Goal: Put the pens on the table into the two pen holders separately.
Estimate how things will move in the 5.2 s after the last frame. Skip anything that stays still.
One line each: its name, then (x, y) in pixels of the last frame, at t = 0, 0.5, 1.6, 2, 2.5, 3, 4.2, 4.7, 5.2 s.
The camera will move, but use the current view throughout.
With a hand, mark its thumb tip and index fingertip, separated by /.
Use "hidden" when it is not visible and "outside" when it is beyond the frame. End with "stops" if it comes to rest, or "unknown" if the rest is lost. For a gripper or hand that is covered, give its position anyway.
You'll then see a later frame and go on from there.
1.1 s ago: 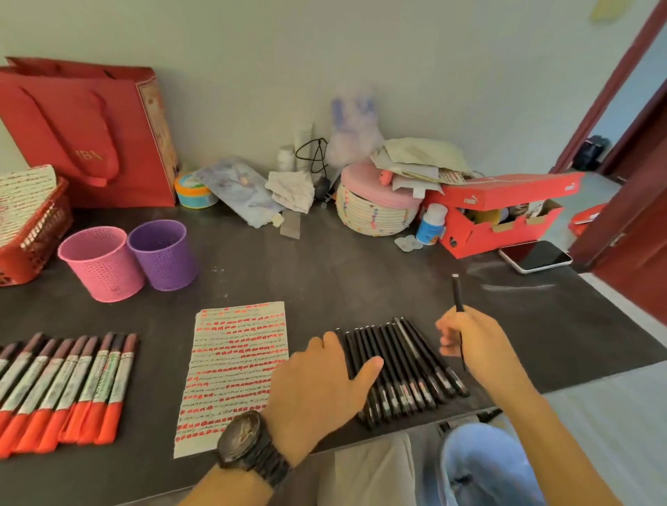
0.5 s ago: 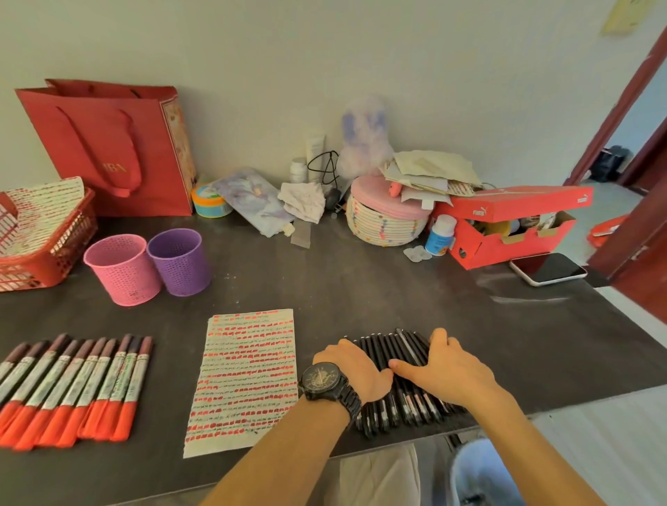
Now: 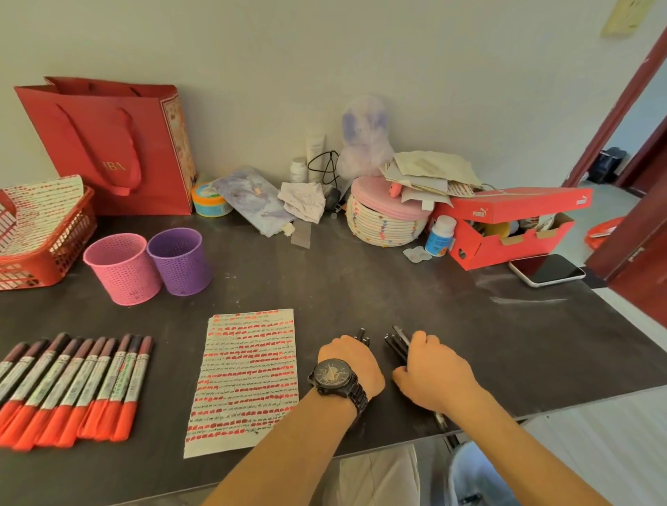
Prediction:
bunch of black pens: (357, 373) (339, 325) (77, 224) (103, 250) stops
bunch of black pens: (416, 373) (416, 322) (125, 207) (124, 245) stops
bunch of red markers: (33, 390) (33, 390) (33, 390) (33, 390) (33, 390) outside (88, 189) (138, 207) (157, 233)
bunch of red markers: (106, 390) (106, 390) (106, 390) (106, 390) (106, 390) (103, 387) (193, 183) (180, 217) (188, 236)
left hand: (369, 366)/(351, 359) (356, 307)/(355, 310) (65, 183)/(96, 203) (78, 196)/(91, 199) (4, 335)/outside (55, 369)/outside (114, 170)/(111, 171) (170, 189)/(152, 183) (159, 194)/(170, 195)
right hand: (393, 364)/(415, 350) (394, 296)/(408, 310) (92, 181)/(92, 188) (81, 187)/(107, 188) (95, 327)/(149, 328) (53, 382)/(134, 339) (183, 161)/(185, 165) (173, 184)/(184, 190) (193, 202)/(181, 213)

